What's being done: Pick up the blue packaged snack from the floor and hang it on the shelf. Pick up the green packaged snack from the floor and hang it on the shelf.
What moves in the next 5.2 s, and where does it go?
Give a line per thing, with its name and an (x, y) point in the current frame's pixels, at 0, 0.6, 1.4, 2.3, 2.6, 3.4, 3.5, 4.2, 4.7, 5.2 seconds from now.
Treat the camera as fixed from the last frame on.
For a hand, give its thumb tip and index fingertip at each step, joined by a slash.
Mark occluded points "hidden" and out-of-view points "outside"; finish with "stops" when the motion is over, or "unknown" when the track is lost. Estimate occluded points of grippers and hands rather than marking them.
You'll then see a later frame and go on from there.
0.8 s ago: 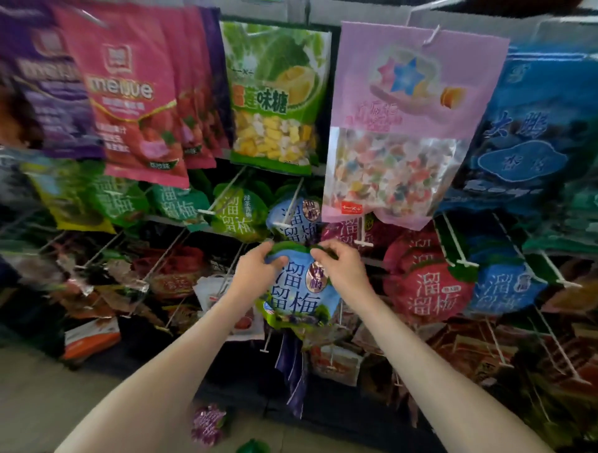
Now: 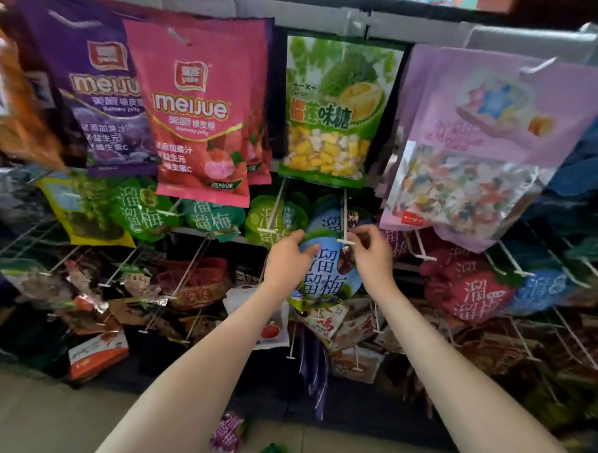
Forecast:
blue plum snack pouch: (323, 269) (334, 229) hidden hidden hidden (333, 234) stops
green plum snack pouch: (274, 449) (274, 449) (274, 449) outside (172, 435) (261, 305) (266, 296) (194, 310) (160, 271) (161, 254)
left hand: (318, 239)/(297, 225) (312, 253)/(325, 224) outside/(221, 451) outside (155, 440)/(144, 428) (238, 284)/(239, 279) (243, 272)/(241, 262) (153, 297)/(149, 279) (120, 260)/(117, 264) (127, 256)/(153, 232)
right hand: (349, 233)/(350, 234) (325, 235)/(349, 212) outside/(251, 431) outside/(229, 439) outside/(196, 406) (286, 270)/(290, 264) (290, 262)/(291, 261) (210, 268)/(206, 275) (181, 238)/(180, 231) (176, 218)/(176, 218)

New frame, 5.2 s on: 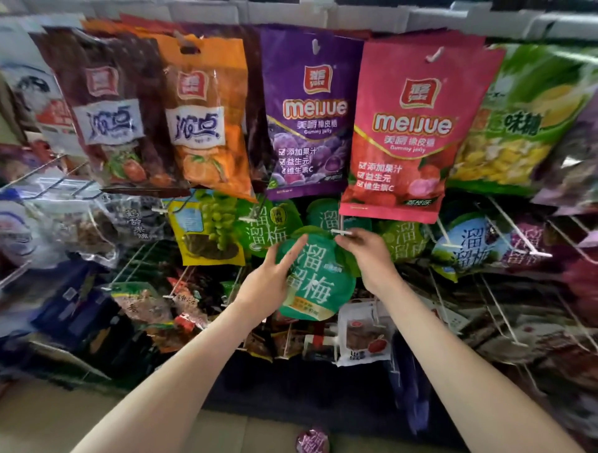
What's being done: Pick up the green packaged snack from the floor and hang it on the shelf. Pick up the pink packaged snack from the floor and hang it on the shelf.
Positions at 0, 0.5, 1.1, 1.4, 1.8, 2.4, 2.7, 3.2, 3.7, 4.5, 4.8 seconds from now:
green plum snack pouch: (316, 275) (319, 262) (326, 226) (337, 234) stops
pink plum snack pouch: (313, 443) (313, 443) (313, 443) (313, 443) (313, 443) outside outside (431, 429) outside (577, 304) (554, 294)
left hand: (282, 278)/(302, 252) (287, 266)/(308, 224) (311, 244)/(311, 211) (274, 336)/(271, 310) outside/(279, 452) outside outside/(278, 434) (443, 432)/(430, 368) outside (594, 309)/(591, 258) (571, 297)/(579, 250)
right hand: (334, 237)/(336, 238) (345, 225)/(343, 228) (323, 253)/(335, 218) (302, 352)/(301, 324) outside/(316, 444) outside/(314, 450) (304, 448)/(302, 445) (444, 378)/(441, 377) outside outside (596, 260)/(595, 256)

